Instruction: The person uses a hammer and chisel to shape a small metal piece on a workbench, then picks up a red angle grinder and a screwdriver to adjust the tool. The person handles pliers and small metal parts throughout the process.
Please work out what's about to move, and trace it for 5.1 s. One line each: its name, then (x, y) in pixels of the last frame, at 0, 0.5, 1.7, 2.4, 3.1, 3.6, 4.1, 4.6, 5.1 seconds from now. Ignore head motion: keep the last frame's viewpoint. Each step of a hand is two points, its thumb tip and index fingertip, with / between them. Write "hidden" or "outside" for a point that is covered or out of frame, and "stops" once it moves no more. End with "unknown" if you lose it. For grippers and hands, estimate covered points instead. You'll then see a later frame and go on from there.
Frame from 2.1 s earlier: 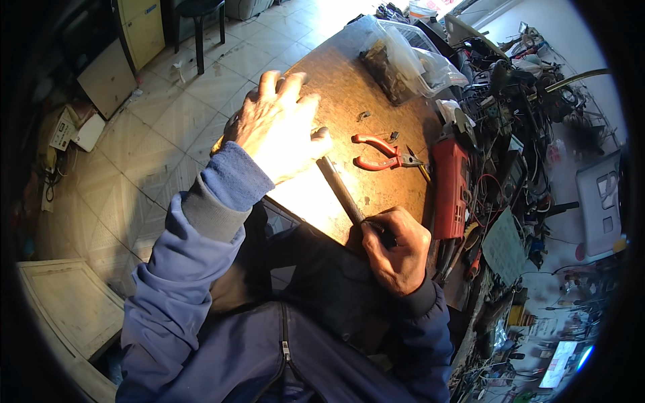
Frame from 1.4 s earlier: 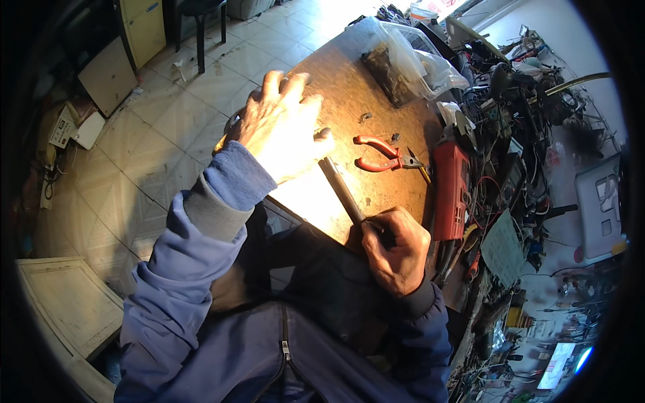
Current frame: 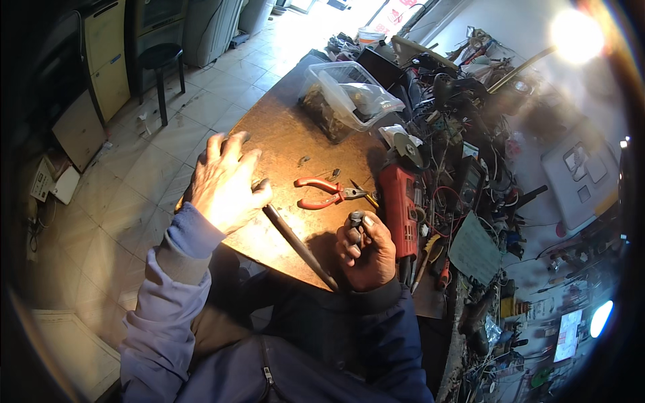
small dark metal piece: (357, 218) (327, 249) (329, 247) (358, 231) (323, 260) (322, 262) (314, 253) (313, 251) (322, 259)
left hand: (258, 184)/(251, 154) (263, 182)/(252, 152) (268, 181)/(253, 155) (264, 182)/(251, 155) (270, 187)/(256, 161) (268, 185)/(254, 160) (264, 186)/(254, 156) (268, 186)/(255, 159) (269, 185)/(256, 159)
right hand: (370, 219)/(357, 216) (332, 262)/(331, 251) (332, 254)/(326, 251) (365, 237)/(353, 229) (323, 266)/(327, 263) (320, 270)/(329, 269) (312, 265)/(322, 261) (309, 260)/(320, 256) (318, 269)/(331, 267)

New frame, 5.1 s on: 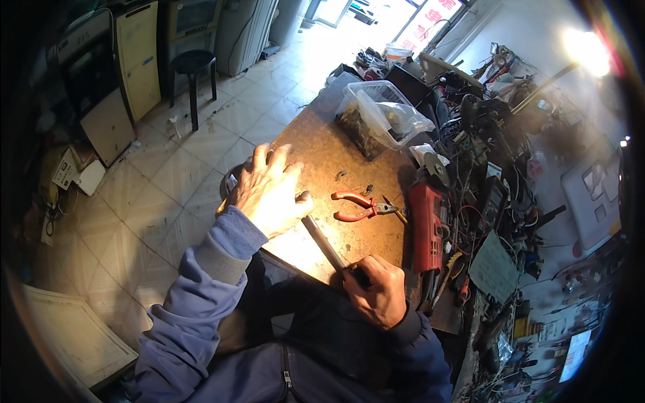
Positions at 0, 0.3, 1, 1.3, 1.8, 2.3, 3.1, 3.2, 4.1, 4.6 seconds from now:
small dark metal piece: (351, 268) (340, 257) (351, 269) (352, 269) (355, 274) (349, 269) (347, 267) (343, 262) (345, 263) (335, 251)
right hand: (347, 277)/(359, 276) (335, 266)/(350, 264) (347, 278)/(357, 277) (346, 274)/(356, 279) (351, 280)/(357, 277) (343, 276)/(351, 276) (340, 274)/(350, 273) (337, 270)/(348, 270) (340, 272)/(350, 271) (330, 259)/(343, 261)

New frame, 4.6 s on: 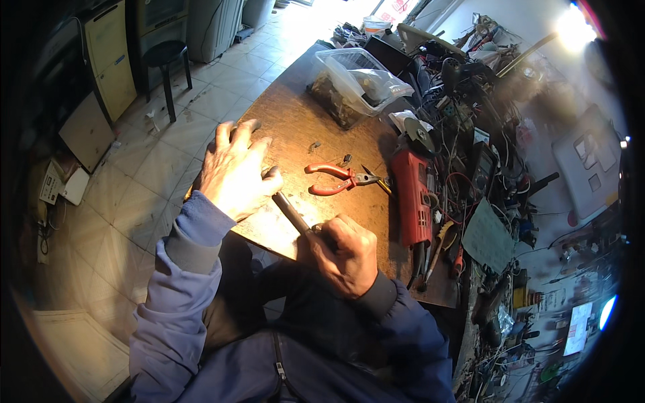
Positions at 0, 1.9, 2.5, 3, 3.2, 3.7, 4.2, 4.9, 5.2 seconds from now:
small dark metal piece: (316, 230) (328, 239) (322, 234) (329, 226) (365, 212) (382, 209) (374, 212) (378, 212) (379, 210)
right hand: (312, 239)/(326, 240) (320, 243)/(331, 240) (318, 242)/(330, 242) (325, 234)/(332, 240) (375, 211)/(363, 217) (395, 205)/(382, 211) (375, 219)/(376, 207) (383, 220)/(379, 207) (387, 216)/(381, 207)

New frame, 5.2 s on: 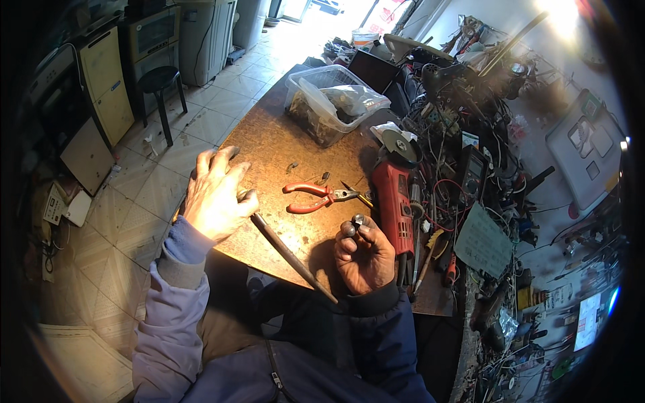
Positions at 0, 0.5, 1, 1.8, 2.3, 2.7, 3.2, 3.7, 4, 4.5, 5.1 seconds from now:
small dark metal piece: (357, 223) (368, 227) (339, 233) (305, 254) (301, 256) (300, 256) (302, 256) (295, 253) (294, 250) (302, 259) (300, 256)
metal file with wooden handle: (260, 223) (261, 224) (264, 222) stops
left hand: (246, 195)/(240, 166) (249, 194)/(242, 166) (250, 193)/(243, 165) (258, 193)/(246, 167) stops
right hand: (365, 228)/(358, 220) (374, 226)/(366, 220) (347, 234)/(339, 228) (311, 262)/(309, 251) (303, 260)/(304, 253) stops

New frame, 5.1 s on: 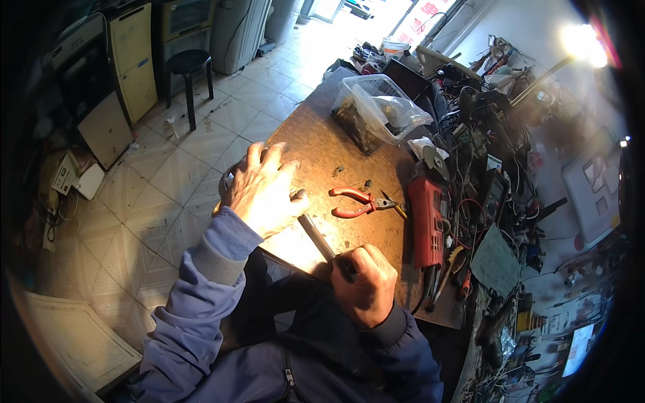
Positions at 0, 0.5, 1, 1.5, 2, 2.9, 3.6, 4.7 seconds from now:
small dark metal piece: (338, 259) (335, 256) (336, 258) (337, 261) (330, 252) (368, 206) (357, 210) (355, 205)
metal file with wooden handle: (306, 223) (306, 223) (306, 224) (306, 224) (304, 224) (294, 180) stops
left hand: (299, 195)/(288, 168) (299, 195)/(289, 167) (298, 193)/(287, 165) (298, 193)/(288, 165) (296, 193)/(287, 165) (343, 195)/(344, 169) (357, 217)/(360, 208) (353, 211)/(355, 206)
right hand: (337, 262)/(342, 260) (335, 261)/(342, 260) (334, 261)/(339, 259) (334, 266)/(341, 263) (332, 260)/(336, 256) (375, 209)/(369, 204) (359, 208)/(349, 199) (354, 210)/(344, 203)

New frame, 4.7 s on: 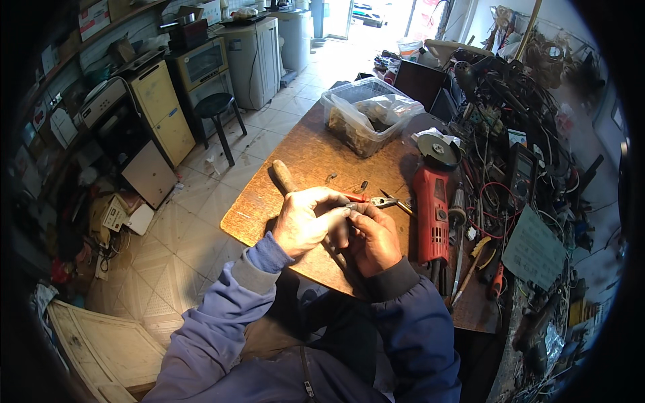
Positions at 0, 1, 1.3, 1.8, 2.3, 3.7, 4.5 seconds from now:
small dark metal piece: (350, 208) (351, 210) (349, 208) (348, 206) (347, 209) (437, 269) (436, 268)
red angle grinder: (433, 204) (433, 204) (433, 204) (433, 204) (433, 204) (428, 207) (413, 208)
left hand: (345, 213)/(349, 208) (346, 215)/(348, 205) (346, 210)/(348, 204) (344, 209)/(348, 199) (342, 211)/(343, 207) (432, 230)/(406, 184) (397, 223)/(399, 200)
right hand: (350, 213)/(342, 207) (347, 215)/(349, 207) (345, 216)/(346, 208) (351, 211)/(348, 205) (350, 213)/(346, 205) (435, 278)/(441, 270) (435, 275)/(440, 269)

